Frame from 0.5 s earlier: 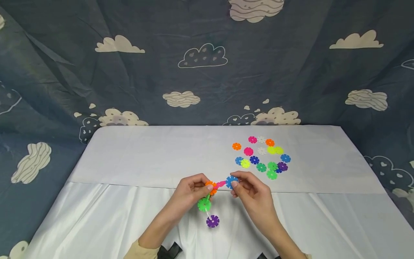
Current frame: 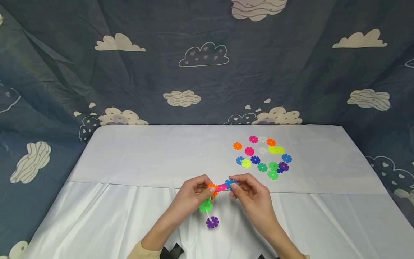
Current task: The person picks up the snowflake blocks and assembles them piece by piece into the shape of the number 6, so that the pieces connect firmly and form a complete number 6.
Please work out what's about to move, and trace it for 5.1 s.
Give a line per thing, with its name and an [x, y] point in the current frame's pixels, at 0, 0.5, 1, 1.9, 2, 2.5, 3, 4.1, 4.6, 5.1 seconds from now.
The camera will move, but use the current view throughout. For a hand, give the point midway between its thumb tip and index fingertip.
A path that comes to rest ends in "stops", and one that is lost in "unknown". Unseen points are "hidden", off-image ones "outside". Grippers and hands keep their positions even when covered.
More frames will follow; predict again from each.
multicolored snowflake block chain: [206, 206] [208, 206] [213, 214] [206, 195] [205, 195] [206, 195] [209, 198] [211, 202] [211, 205] [215, 209]
light blue snowflake block: [230, 184] [229, 185] [225, 183] [197, 167] [196, 166] [196, 167] [201, 170] [205, 172] [207, 174] [211, 178]
yellow snowflake block: [246, 163] [246, 163] [246, 163] [246, 163] [246, 163] [246, 163] [247, 163] [246, 178] [241, 176] [231, 177]
left hand: [221, 190] [222, 190] [228, 185] [204, 170] [203, 169] [205, 169] [208, 172] [212, 175] [214, 176] [219, 179]
right hand: [236, 182] [235, 183] [231, 180] [241, 180] [243, 179] [255, 163] [251, 164] [251, 175] [246, 174] [239, 177]

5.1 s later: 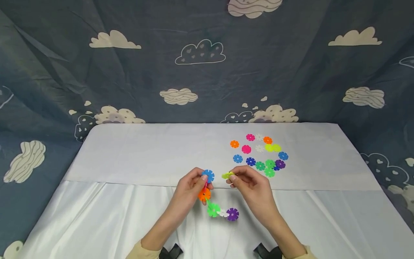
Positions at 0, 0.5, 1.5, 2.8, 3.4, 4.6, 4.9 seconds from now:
multicolored snowflake block chain: [212, 206] [213, 213] [214, 208] [207, 199] [207, 201] stops
light blue snowflake block: [208, 176] [214, 185] [208, 180] [197, 172] [199, 173] stops
yellow snowflake block: [228, 175] [223, 182] [215, 174] [203, 165] [205, 167] stops
light green snowflake block: [270, 172] [270, 172] [270, 172] [269, 172] [267, 173] [262, 175] [253, 171]
left hand: [216, 177] [222, 186] [216, 180] [205, 172] [207, 174] stops
right hand: [236, 175] [230, 182] [233, 176] [274, 170] [271, 171] [266, 174] [260, 171]

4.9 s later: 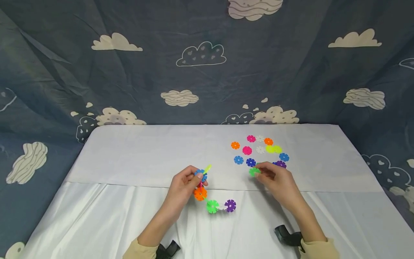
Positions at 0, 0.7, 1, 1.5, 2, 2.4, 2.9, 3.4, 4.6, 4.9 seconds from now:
multicolored snowflake block chain: [210, 204] [212, 206] [215, 210] [216, 210] [214, 209] [213, 203] [221, 210] [217, 209] stops
light blue snowflake block: [201, 176] [210, 181] [213, 184] [213, 185] [212, 185] [212, 184] [212, 196] [203, 195] [199, 192] [200, 193]
yellow snowflake block: [208, 169] [218, 177] [222, 181] [222, 181] [221, 184] [221, 183] [218, 188] [206, 187] [201, 185] [202, 185]
light green snowflake block: [254, 172] [236, 173] [233, 176] [232, 176] [229, 180] [228, 178] [222, 180] [209, 177] [203, 174] [204, 175]
left hand: [209, 176] [219, 183] [223, 186] [223, 186] [221, 188] [221, 187] [223, 182] [215, 179] [209, 176] [210, 177]
right hand: [260, 172] [241, 172] [238, 174] [237, 175] [234, 179] [233, 178] [230, 177] [234, 177] [242, 159] [243, 160]

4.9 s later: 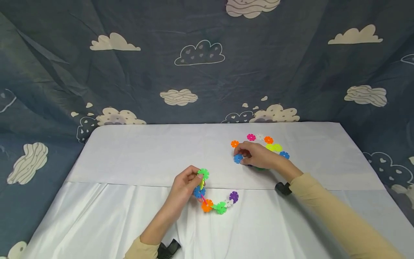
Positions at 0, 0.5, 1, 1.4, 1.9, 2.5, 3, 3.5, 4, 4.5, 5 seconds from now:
multicolored snowflake block chain: [215, 207] [215, 207] [216, 204] [218, 204] [221, 208] [225, 218] [222, 222] [225, 216] [218, 209] stops
light blue snowflake block: [199, 192] [200, 192] [197, 188] [199, 189] [203, 192] [208, 200] [207, 203] [209, 203] [204, 197] [200, 193] [201, 194]
yellow snowflake block: [202, 184] [203, 184] [198, 179] [200, 180] [204, 183] [209, 191] [207, 194] [211, 195] [205, 189] stops
light green snowflake block: [204, 174] [205, 174] [201, 170] [202, 170] [207, 173] [212, 181] [211, 184] [212, 184] [206, 178] stops
light blue snowflake block: [238, 158] [239, 159] [242, 163] [241, 171] [234, 172] [221, 178] [220, 181] [218, 180] [213, 173] [209, 169] [210, 171]
left hand: [210, 176] [210, 175] [207, 171] [208, 172] [213, 175] [219, 182] [218, 185] [220, 185] [214, 179] [210, 176] [211, 177]
right hand: [243, 159] [243, 160] [248, 162] [248, 169] [241, 171] [230, 178] [228, 182] [227, 179] [245, 168] [256, 163] [256, 162]

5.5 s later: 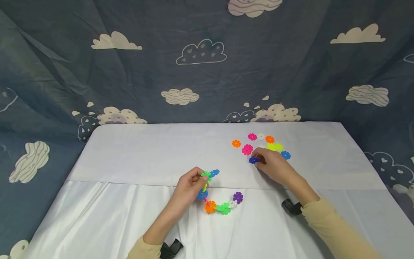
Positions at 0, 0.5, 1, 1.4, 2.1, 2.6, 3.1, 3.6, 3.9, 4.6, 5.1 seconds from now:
multicolored snowflake block chain: [216, 208] [215, 206] [214, 205] [214, 204] [216, 206] [217, 207] [219, 205] [223, 211] [224, 212] [221, 207] [220, 207]
light blue snowflake block: [202, 195] [202, 193] [201, 193] [202, 192] [205, 195] [206, 196] [209, 195] [208, 205] [208, 206] [205, 203] [204, 205]
yellow snowflake block: [204, 187] [204, 186] [203, 185] [202, 186] [205, 189] [207, 191] [208, 196] [208, 200] [207, 201] [202, 196] [201, 197]
light green snowflake block: [206, 177] [206, 176] [205, 175] [204, 175] [208, 179] [209, 181] [210, 182] [208, 189] [206, 194] [198, 189] [199, 190]
light blue snowflake block: [215, 173] [214, 171] [212, 171] [213, 171] [219, 177] [218, 179] [220, 179] [215, 185] [211, 184] [201, 181] [202, 182]
dark blue snowflake block: [254, 160] [252, 162] [244, 170] [236, 170] [229, 174] [228, 177] [227, 176] [220, 179] [215, 177] [203, 170] [204, 173]
left hand: [214, 178] [214, 177] [213, 176] [213, 176] [218, 180] [218, 182] [221, 182] [223, 178] [220, 179] [209, 174] [210, 175]
right hand: [258, 162] [257, 163] [251, 170] [242, 170] [235, 173] [233, 177] [232, 175] [228, 179] [227, 178] [265, 163] [266, 165]

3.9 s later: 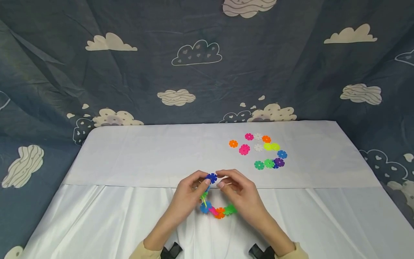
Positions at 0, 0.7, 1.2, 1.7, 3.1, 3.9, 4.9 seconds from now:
light green snowflake block: [204, 195] [196, 190] [196, 191] [197, 191] [201, 193] [205, 196] hidden
light blue snowflake block: [208, 184] [198, 182] [199, 182] [200, 183] [204, 185] hidden hidden
dark blue snowflake block: [212, 178] [200, 172] [202, 174] [202, 174] [207, 175] [211, 180] [211, 185]
teal green snowflake block: [259, 165] [259, 165] [259, 164] [259, 166] [235, 173] [223, 180] [222, 186]
left hand: [217, 179] [206, 175] [208, 175] [208, 176] [213, 177] [218, 182] [219, 189]
right hand: [224, 178] [262, 163] [263, 164] [264, 167] [241, 171] [231, 176] [228, 181]

